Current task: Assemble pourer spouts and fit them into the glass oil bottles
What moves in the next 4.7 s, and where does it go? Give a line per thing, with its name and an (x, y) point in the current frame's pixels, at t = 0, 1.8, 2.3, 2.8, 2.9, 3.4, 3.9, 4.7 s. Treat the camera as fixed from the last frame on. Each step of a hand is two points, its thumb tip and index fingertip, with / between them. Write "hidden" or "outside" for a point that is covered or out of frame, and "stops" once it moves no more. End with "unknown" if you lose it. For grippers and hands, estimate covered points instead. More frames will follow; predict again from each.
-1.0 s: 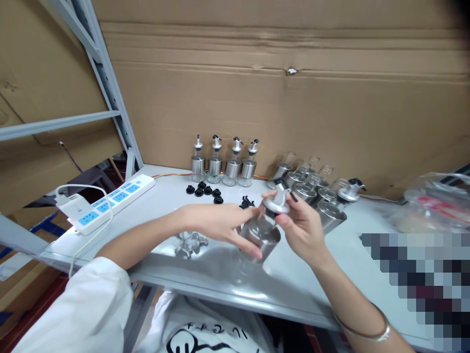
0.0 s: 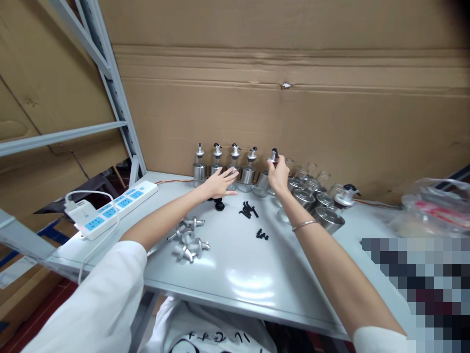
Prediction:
silver pourer spout body: (200, 246) (200, 246) (200, 246) (221, 245) (224, 243) (241, 244) (239, 244) (240, 248)
right hand: (268, 162)/(270, 157) (226, 259)/(225, 266) (216, 268)/(204, 257) (231, 254)/(228, 260) (233, 250)/(230, 255) (246, 241)/(242, 229) (243, 239)/(242, 232) (267, 226)/(260, 228)

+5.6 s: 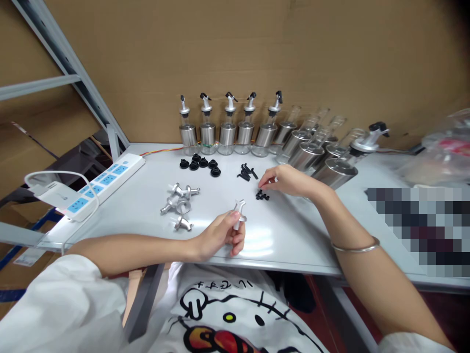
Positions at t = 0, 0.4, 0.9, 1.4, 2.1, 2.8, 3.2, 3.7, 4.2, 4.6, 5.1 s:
small black spout tip: (259, 192) (259, 187) (251, 182) (246, 201) (250, 205) (250, 205) (250, 206) (246, 201) stops
left hand: (243, 209)/(236, 236) (243, 208)/(237, 236) (242, 209)/(236, 237) (243, 210)/(239, 235) (244, 215)/(245, 228) (243, 213)/(252, 227) (244, 213)/(251, 227) (241, 211)/(241, 231) (241, 209)/(238, 234) (242, 210)/(238, 235) (244, 210)/(237, 239)
right hand: (264, 188)/(259, 191) (263, 183)/(257, 187) (253, 185)/(256, 185) (244, 206)/(254, 201) (249, 203)/(249, 206) (250, 206)/(237, 210) (250, 207)/(238, 211) (247, 200)/(238, 199) (245, 204)/(252, 205) (242, 201)/(264, 210) (245, 189)/(263, 209)

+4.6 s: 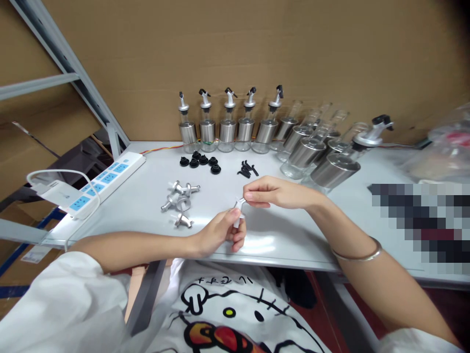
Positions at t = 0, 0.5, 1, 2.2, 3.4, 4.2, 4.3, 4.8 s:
silver pourer spout body: (239, 210) (239, 210) (239, 211) (257, 180) (260, 175) (252, 183) (248, 184) (247, 186)
round black stopper: (215, 170) (215, 170) (215, 170) hidden (214, 170) (235, 202) (233, 195) (233, 196)
left hand: (242, 207)/(237, 231) (243, 207)/(237, 235) (245, 210)/(237, 236) (230, 182)/(226, 184) (209, 168)/(211, 171) (228, 205)/(221, 211) (228, 198)/(220, 203) (230, 197)/(222, 203)
right hand: (242, 197)/(264, 206) (244, 185)/(263, 205) (237, 198)/(262, 208) (254, 164)/(264, 186) (257, 158)/(267, 183) (252, 167)/(251, 186) (246, 172)/(249, 188) (243, 174)/(260, 196)

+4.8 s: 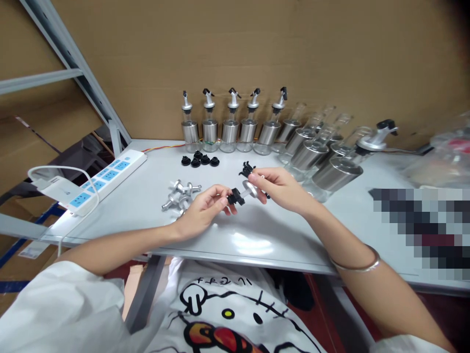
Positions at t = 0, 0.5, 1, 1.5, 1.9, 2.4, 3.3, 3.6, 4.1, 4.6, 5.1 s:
silver pourer spout body: (250, 187) (245, 196) (243, 194) (242, 202) (244, 208) (242, 207) (239, 210) (236, 207) (245, 199) (238, 199) (234, 199)
round black stopper: (236, 197) (237, 200) (233, 197) (233, 205) (235, 211) (233, 210) (231, 212) (229, 209) (238, 199) (233, 201) (232, 203)
left hand: (232, 198)/(224, 203) (233, 198)/(226, 204) (233, 201)/(227, 193) (235, 214)/(227, 203) (237, 222)/(225, 211) (237, 221)/(225, 210) (235, 222)/(225, 213) (234, 218)/(224, 207) (230, 200)/(231, 196) (232, 205)/(233, 196) (233, 206)/(229, 197)
right hand: (247, 175)/(262, 197) (241, 190)/(254, 203) (241, 195)/(249, 203) (242, 204)/(255, 214) (242, 211)/(254, 219) (241, 213)/(250, 221) (237, 213)/(247, 223) (235, 210)/(245, 220) (243, 198)/(243, 212) (236, 196)/(236, 197) (232, 209)/(231, 198)

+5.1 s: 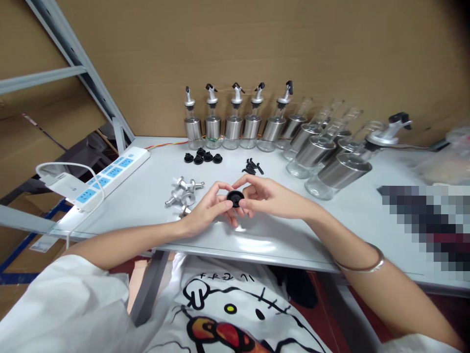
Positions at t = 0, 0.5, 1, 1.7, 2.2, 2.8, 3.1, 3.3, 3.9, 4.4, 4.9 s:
silver pourer spout body: (237, 195) (236, 196) (235, 200) (234, 204) (233, 206) (232, 205) (233, 206) (233, 208) (235, 212) (234, 190) (233, 187)
round black stopper: (235, 199) (235, 200) (234, 204) (233, 208) (232, 210) (232, 208) (232, 210) (233, 212) (235, 216) (233, 197) (232, 196)
left hand: (237, 202)/(232, 194) (238, 203)/(236, 194) (237, 210)/(232, 202) (232, 215)/(229, 202) (232, 216)/(229, 203) (231, 210)/(229, 204) (235, 211)/(229, 204) (237, 214)/(229, 205) (239, 227)/(232, 210) (239, 202)/(237, 186) (241, 203)/(227, 184)
right hand: (235, 206)/(234, 194) (235, 207)/(228, 191) (234, 210)/(232, 196) (234, 212)/(240, 204) (235, 215)/(240, 206) (233, 211)/(236, 203) (232, 212)/(235, 205) (233, 213)/(234, 205) (239, 223)/(238, 210) (236, 204)/(244, 196) (237, 201)/(242, 194)

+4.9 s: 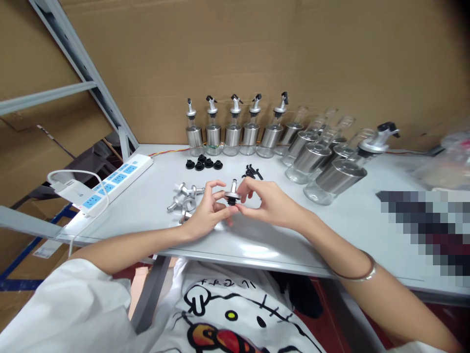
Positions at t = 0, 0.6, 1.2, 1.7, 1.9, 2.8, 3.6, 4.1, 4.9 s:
silver pourer spout body: (233, 192) (235, 197) (233, 198) (234, 201) (235, 200) (237, 201) (235, 206) (234, 206) (228, 205)
small black spout tip: (234, 180) (228, 184) (227, 186) (227, 189) (230, 186) (232, 188) (228, 196) (226, 195) hidden
round black stopper: (231, 201) (236, 206) (233, 207) (234, 210) (235, 210) (237, 212) (237, 217) (236, 215) (229, 215)
black pourer lever: (259, 175) (259, 175) (259, 175) (259, 175) (259, 175) (269, 182) (235, 187) (232, 192) (229, 195)
left hand: (240, 208)/(227, 189) (239, 215)/(237, 198) (241, 217)/(238, 199) (239, 219)/(238, 203) (238, 218)/(240, 205) (238, 217)/(235, 197) (241, 222)/(228, 178) (242, 221)/(233, 181) (240, 222)/(233, 197)
right hand: (236, 206)/(241, 199) (241, 202)/(241, 203) (237, 205)/(243, 207) (244, 203)/(242, 200) (262, 185)/(258, 183) (280, 184)/(276, 187) (246, 191)/(247, 195) (242, 196)/(243, 200) (229, 215)/(241, 207)

